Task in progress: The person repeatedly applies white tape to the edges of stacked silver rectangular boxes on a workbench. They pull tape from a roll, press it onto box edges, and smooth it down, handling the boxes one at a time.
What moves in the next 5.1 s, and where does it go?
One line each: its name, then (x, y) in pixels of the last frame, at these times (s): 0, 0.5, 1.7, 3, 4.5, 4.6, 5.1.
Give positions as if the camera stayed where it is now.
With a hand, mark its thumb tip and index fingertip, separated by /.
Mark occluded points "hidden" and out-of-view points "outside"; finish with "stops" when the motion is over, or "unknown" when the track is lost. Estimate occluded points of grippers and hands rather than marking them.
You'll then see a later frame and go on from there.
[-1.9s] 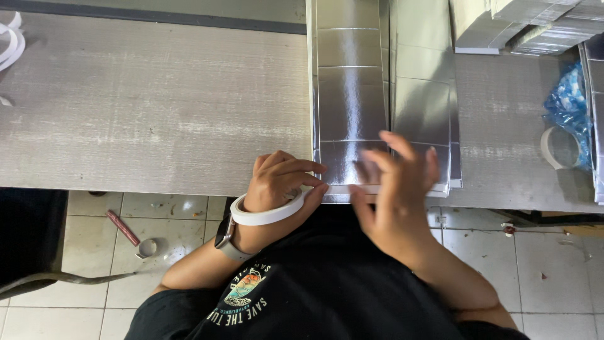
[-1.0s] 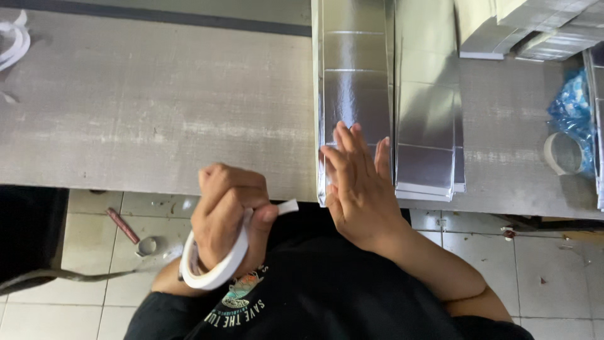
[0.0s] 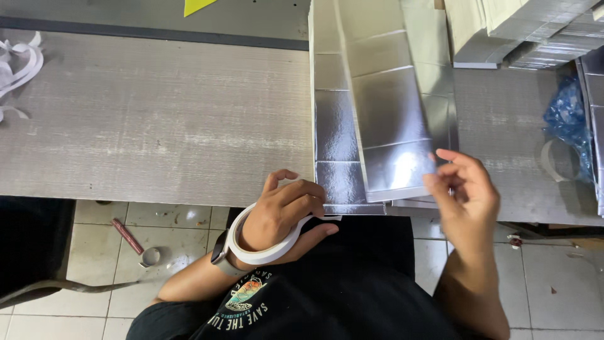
white tape roll: (265, 238) (263, 238) (247, 228) (266, 220) stops
flat silver box: (385, 93) (413, 109) stops
flat silver box: (335, 111) (335, 111) (335, 111) (350, 100) (348, 104) stops
left hand: (337, 226)/(320, 217) (336, 225)/(319, 215) (306, 215)/(300, 192) (327, 202)/(308, 172) (322, 195)/(319, 198) stops
right hand: (427, 175)/(440, 154) (439, 184)/(443, 172) (350, 207)/(366, 183) (367, 204)/(377, 184) (373, 191)/(387, 203) stops

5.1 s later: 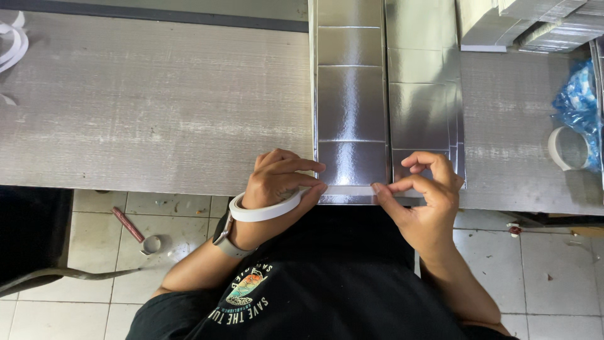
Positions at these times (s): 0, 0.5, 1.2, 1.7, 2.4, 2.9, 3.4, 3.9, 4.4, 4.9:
white tape roll: (265, 205) (265, 207) (260, 205) (257, 219) (255, 222) (263, 214) (258, 218) (259, 207) (259, 208) (260, 214)
flat silver box: (351, 89) (351, 89) (352, 89) (350, 89) (348, 86) (430, 92) stops
flat silver box: hidden hidden hidden hidden hidden (349, 92) (348, 93) (393, 70) (366, 84) (355, 86)
left hand: (321, 186)/(320, 188) (322, 189)/(319, 189) (323, 189)/(313, 179) (318, 188)/(298, 198) (329, 213)/(309, 200) (334, 205)/(323, 187) (334, 208)/(320, 188) (328, 188)/(306, 170) (329, 190)/(310, 172) (328, 190)/(310, 176)
right hand: (374, 181)/(390, 193) (385, 183)/(416, 194) (326, 184)/(313, 141) (320, 184)/(307, 141) (343, 179)/(393, 109) (428, 175)/(453, 145) (333, 207)/(343, 165) (399, 185)/(461, 131) (382, 194)/(410, 138) (377, 191)/(399, 134)

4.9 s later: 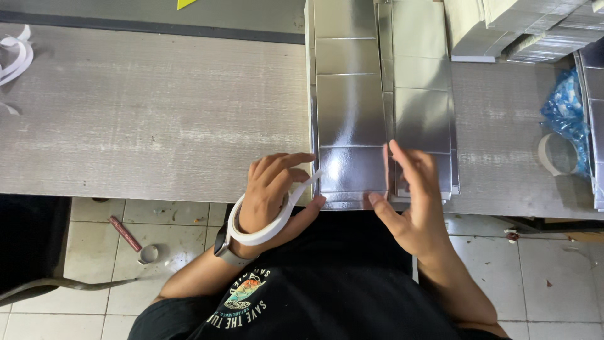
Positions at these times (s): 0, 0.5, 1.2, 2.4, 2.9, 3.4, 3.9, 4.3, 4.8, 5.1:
white tape roll: (260, 220) (277, 235) (265, 209) (267, 213) (271, 218) (265, 210) (259, 228) (246, 231) (259, 226) (256, 226)
flat silver box: (350, 95) (350, 97) (350, 97) (349, 99) (350, 99) (348, 100) (348, 98) (346, 97) (417, 102) (416, 103)
left hand: (325, 196)/(308, 183) (354, 241)/(344, 216) (330, 213)/(325, 186) (322, 194)/(320, 196) (325, 193)/(319, 198) (319, 204)/(324, 186) (317, 198)/(299, 205) (314, 218)/(298, 212) (327, 212)/(309, 207) (324, 207)/(305, 205)
right hand: (374, 197)/(394, 142) (351, 216)/(357, 208) (381, 186)/(384, 194) (371, 187)/(387, 200) (391, 188)/(426, 198) (322, 190)/(316, 147) (324, 187)/(316, 147) (334, 192)/(354, 134) (428, 171)/(439, 148) (421, 171)/(435, 145)

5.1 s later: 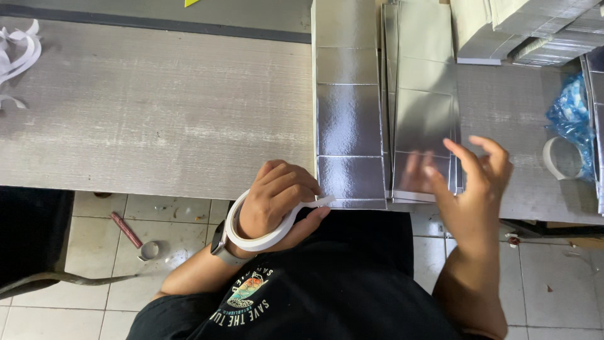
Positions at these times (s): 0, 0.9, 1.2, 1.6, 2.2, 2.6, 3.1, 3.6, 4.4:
white tape roll: (261, 223) (267, 211) (267, 213) (267, 215) (283, 224) (272, 203) (271, 208) (271, 208) (275, 212)
flat silver box: (348, 103) (372, 84) (357, 95) stops
left hand: (329, 205)/(310, 203) (331, 193)/(313, 180) (333, 194)/(313, 181) (335, 198)/(314, 185) (355, 237)/(347, 209) (331, 195)/(324, 186) (327, 191)/(324, 192) (326, 191)/(323, 194) (330, 194)/(323, 195)
right hand: (425, 172)/(441, 147) (387, 188)/(422, 136) (378, 193)/(387, 148) (376, 192)/(374, 151) (371, 214)/(378, 215) (390, 186)/(401, 200) (377, 187)/(394, 201) (375, 188)/(393, 201) (372, 190)/(384, 169)

